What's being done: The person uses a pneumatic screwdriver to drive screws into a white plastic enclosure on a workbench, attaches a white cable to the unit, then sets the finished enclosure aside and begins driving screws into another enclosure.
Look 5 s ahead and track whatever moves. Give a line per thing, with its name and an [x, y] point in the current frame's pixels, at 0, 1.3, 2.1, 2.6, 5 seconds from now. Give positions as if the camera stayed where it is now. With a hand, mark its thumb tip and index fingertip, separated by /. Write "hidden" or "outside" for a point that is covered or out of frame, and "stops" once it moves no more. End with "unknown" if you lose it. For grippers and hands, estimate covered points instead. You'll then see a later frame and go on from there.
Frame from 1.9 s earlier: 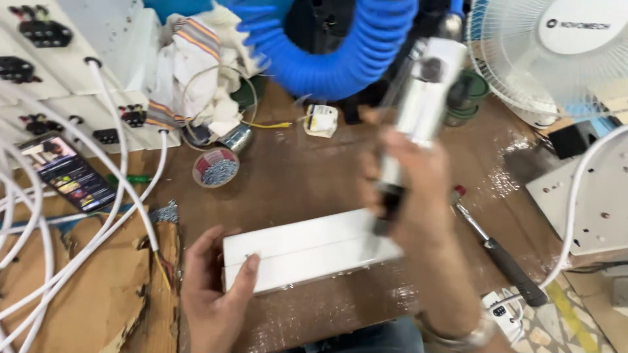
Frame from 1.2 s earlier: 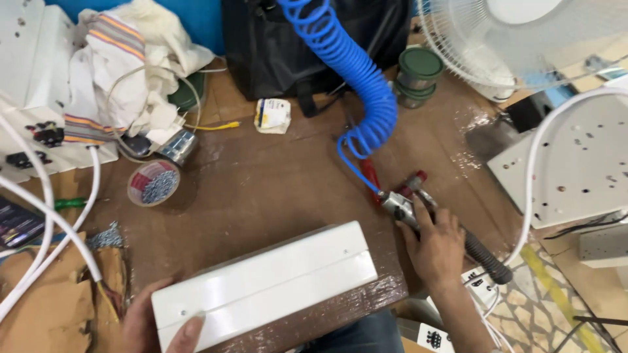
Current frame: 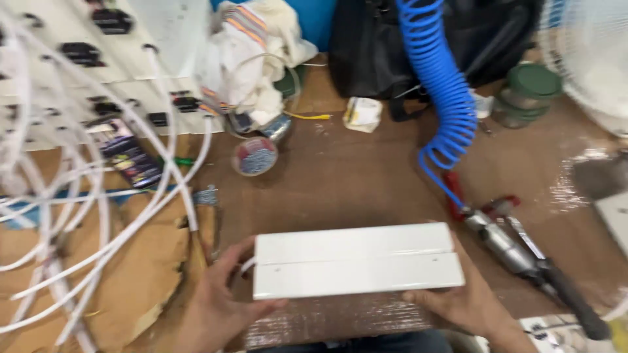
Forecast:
white enclosure with cable: [355, 261] [348, 266] [347, 263] [328, 270] [359, 260]
red-headed mallet with black grip: [545, 267] [545, 267] [586, 266] outside hidden
left hand: [280, 305]/[257, 241] [369, 303]/[336, 223] [398, 295]/[357, 220] [391, 294]/[367, 222] [411, 282]/[384, 212]
right hand: [408, 295]/[427, 229] [490, 230]/[417, 220] [568, 268]/[574, 270] [412, 334]/[415, 343] unknown

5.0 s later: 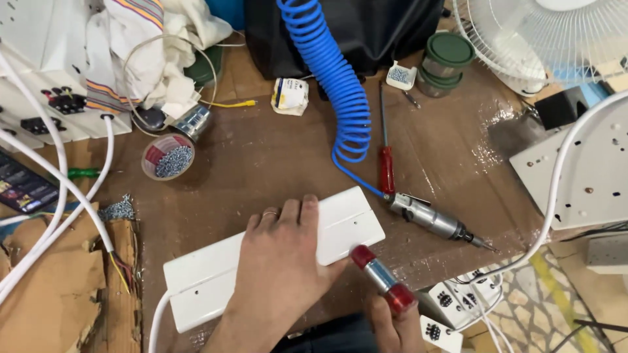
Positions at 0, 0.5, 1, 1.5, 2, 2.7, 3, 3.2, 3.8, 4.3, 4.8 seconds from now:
white enclosure with cable: [275, 259] [284, 259] [286, 257] [285, 258] [287, 262] [244, 256] stops
silver pneumatic screwdriver with blue hose: [434, 220] [434, 220] [434, 220] [434, 220] [431, 224] [486, 232] [484, 231] [480, 230] [478, 244] [462, 258] [460, 260]
red-headed mallet with black grip: hidden [424, 269] [416, 263] [421, 261] [438, 176] stops
left hand: [346, 267]/[312, 200] [346, 269]/[312, 200] [347, 267]/[313, 200] [347, 268]/[313, 200] [348, 274]/[313, 203] [168, 169]/[174, 164] [171, 156]/[174, 146] [168, 153]/[172, 140] [312, 331]/[313, 328] [311, 302]/[317, 292] [325, 305]/[325, 295]

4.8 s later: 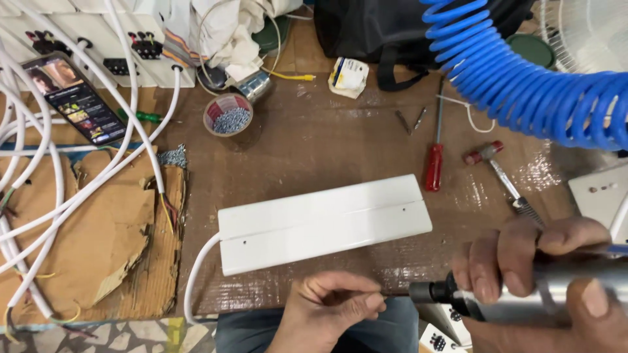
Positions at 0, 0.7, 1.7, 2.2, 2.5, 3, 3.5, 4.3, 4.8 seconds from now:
white enclosure with cable: [324, 225] [324, 225] [311, 228] [311, 235] [309, 235] [313, 235] [315, 237] stops
silver pneumatic screwdriver with blue hose: [545, 291] [588, 217] [541, 190] [534, 199] [526, 209] stops
small metal screw: [383, 296] [402, 221] hidden hidden hidden hidden hidden hidden hidden
left hand: [373, 300]/[374, 290] [404, 233]/[398, 185] [400, 228]/[397, 180] [395, 236]/[397, 180] [396, 229]/[396, 179] [390, 232]/[395, 175] [388, 232]/[395, 175] stops
right hand: [595, 285]/[546, 261] [504, 212]/[527, 163] [422, 203]/[454, 160] [437, 218]/[454, 176] [428, 224]/[449, 185] [427, 222]/[448, 178] [431, 222]/[449, 181] [426, 223]/[444, 196] [426, 218]/[444, 183]

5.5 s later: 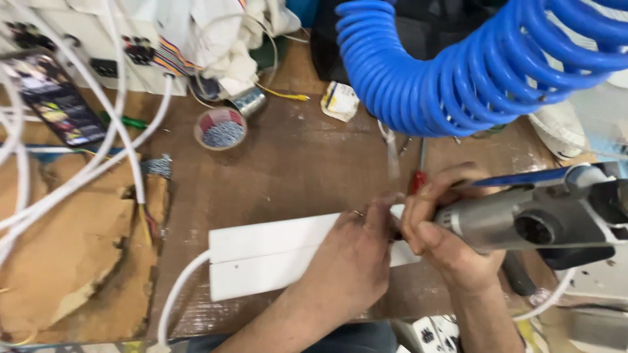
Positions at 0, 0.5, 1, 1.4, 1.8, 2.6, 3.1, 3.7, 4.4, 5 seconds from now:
white enclosure with cable: [312, 252] [328, 242] [328, 242] [328, 242] [328, 242] [328, 242] [328, 242] [336, 251] [414, 211] [418, 219]
silver pneumatic screwdriver with blue hose: [515, 218] [530, 268] [548, 274] [572, 282] [510, 307] [397, 296] [355, 214] [296, 225] [433, 124] [430, 149]
small metal screw: hidden hidden hidden hidden hidden [288, 330] [243, 286] hidden hidden hidden
left hand: [382, 246]/[396, 199] [250, 124]/[254, 120] [234, 133]/[237, 128] [232, 124]/[239, 119] [230, 311]/[233, 302] [280, 343]/[279, 329] [248, 292]/[199, 257] [255, 285]/[201, 236] [355, 205]/[341, 196] [356, 209]/[347, 190]
right hand: [426, 232]/[439, 187] [562, 237]/[554, 245] unknown

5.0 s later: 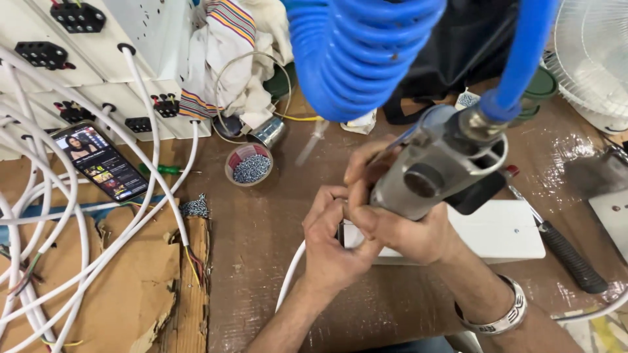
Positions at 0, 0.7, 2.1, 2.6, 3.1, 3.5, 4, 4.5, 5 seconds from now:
white enclosure with cable: [442, 230] [442, 230] [442, 233] [426, 227] [403, 243] [386, 262] [386, 265] [386, 290] [374, 253]
silver pneumatic screwdriver with blue hose: [432, 172] [435, 152] [432, 151] [382, 150] [534, 146] [538, 226] [519, 247] stops
left hand: [377, 230]/[365, 213] [375, 227]/[363, 215] [373, 230]/[361, 214] [371, 225]/[356, 202] [373, 292]/[352, 229] [351, 314]/[336, 247] [388, 309]/[372, 234] [352, 336]/[329, 263] [320, 273]/[325, 272]
right hand: [357, 219]/[357, 171] [361, 206]/[360, 166] [356, 205]/[360, 171] [336, 196]/[336, 161] [506, 189]/[521, 161] [524, 238]/[545, 208] [471, 271]/[484, 228] [453, 288]/[456, 217] outside/[437, 280]

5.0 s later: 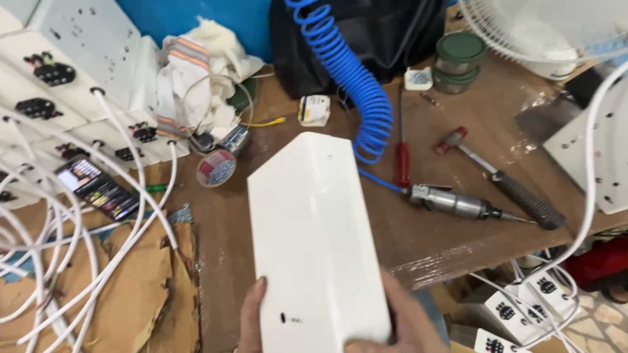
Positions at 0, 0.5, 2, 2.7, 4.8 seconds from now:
white enclosure with cable: [316, 250] [366, 177] outside outside hidden
left hand: [256, 281]/[271, 280] [339, 266]/[338, 254] outside outside outside
right hand: [345, 337]/[361, 260] outside/[384, 316] outside outside unknown

